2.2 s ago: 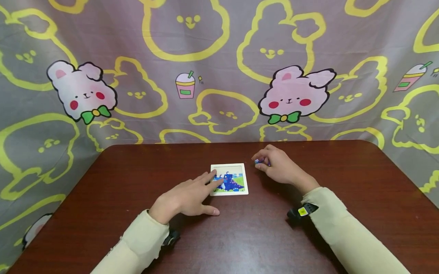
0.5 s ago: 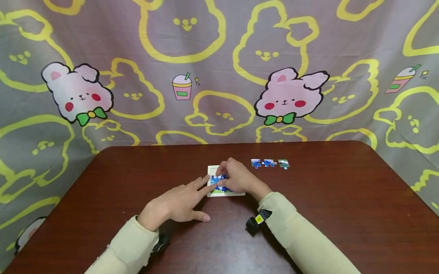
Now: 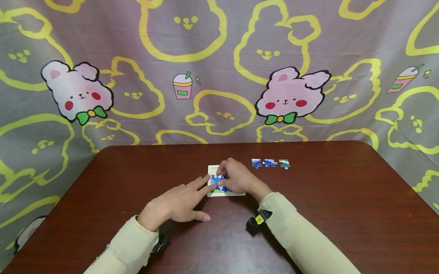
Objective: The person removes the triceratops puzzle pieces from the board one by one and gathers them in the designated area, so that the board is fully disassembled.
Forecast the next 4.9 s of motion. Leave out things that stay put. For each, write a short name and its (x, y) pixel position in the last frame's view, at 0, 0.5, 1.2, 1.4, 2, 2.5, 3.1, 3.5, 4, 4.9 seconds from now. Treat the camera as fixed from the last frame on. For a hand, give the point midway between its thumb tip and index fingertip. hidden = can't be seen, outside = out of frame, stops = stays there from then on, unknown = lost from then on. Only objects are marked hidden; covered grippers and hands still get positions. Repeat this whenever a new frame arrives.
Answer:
light blue puzzle piece with white horns: (217, 180) (218, 180) (215, 179) (214, 178) (214, 178) (216, 176) (224, 163) (242, 161) (255, 166) (259, 173)
right hand: (218, 181) (218, 182) (218, 176) (218, 177) (215, 178) (216, 177) (224, 165) (243, 161) (257, 167) (261, 174)

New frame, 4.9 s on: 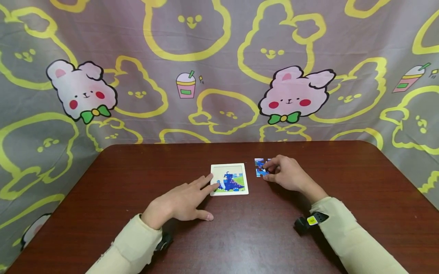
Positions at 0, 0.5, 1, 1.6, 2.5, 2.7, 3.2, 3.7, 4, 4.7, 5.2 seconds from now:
right hand: (264, 173) (264, 174) (265, 173) (263, 171) (228, 177) stops

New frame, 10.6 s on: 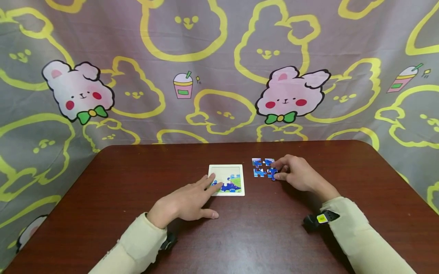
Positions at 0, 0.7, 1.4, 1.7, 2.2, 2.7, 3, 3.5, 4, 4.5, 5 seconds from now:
right hand: (274, 173) (273, 170) (248, 174) (235, 179) (233, 181) (233, 180) (233, 180) (233, 180) (234, 179) (234, 179) (241, 175)

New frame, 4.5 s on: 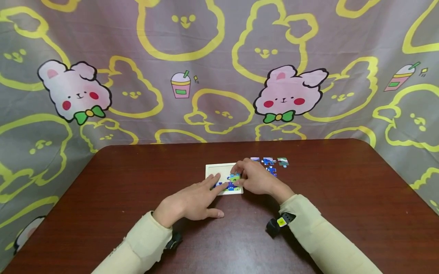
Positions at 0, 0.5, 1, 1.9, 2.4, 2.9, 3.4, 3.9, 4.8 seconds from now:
green and sky blue puzzle piece: (235, 177) (239, 174) (266, 164) (286, 172) stops
right hand: (233, 179) (239, 175) (264, 166) (285, 174) (276, 170) (240, 177) (214, 185) stops

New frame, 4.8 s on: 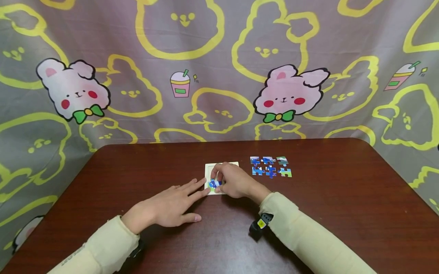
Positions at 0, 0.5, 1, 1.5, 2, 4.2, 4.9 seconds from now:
blue and green corner puzzle piece: (214, 185) (213, 185) (213, 185) (213, 185) (214, 185) (255, 182) (256, 185)
right hand: (213, 186) (213, 185) (212, 185) (213, 184) (213, 186) (257, 185) (258, 187)

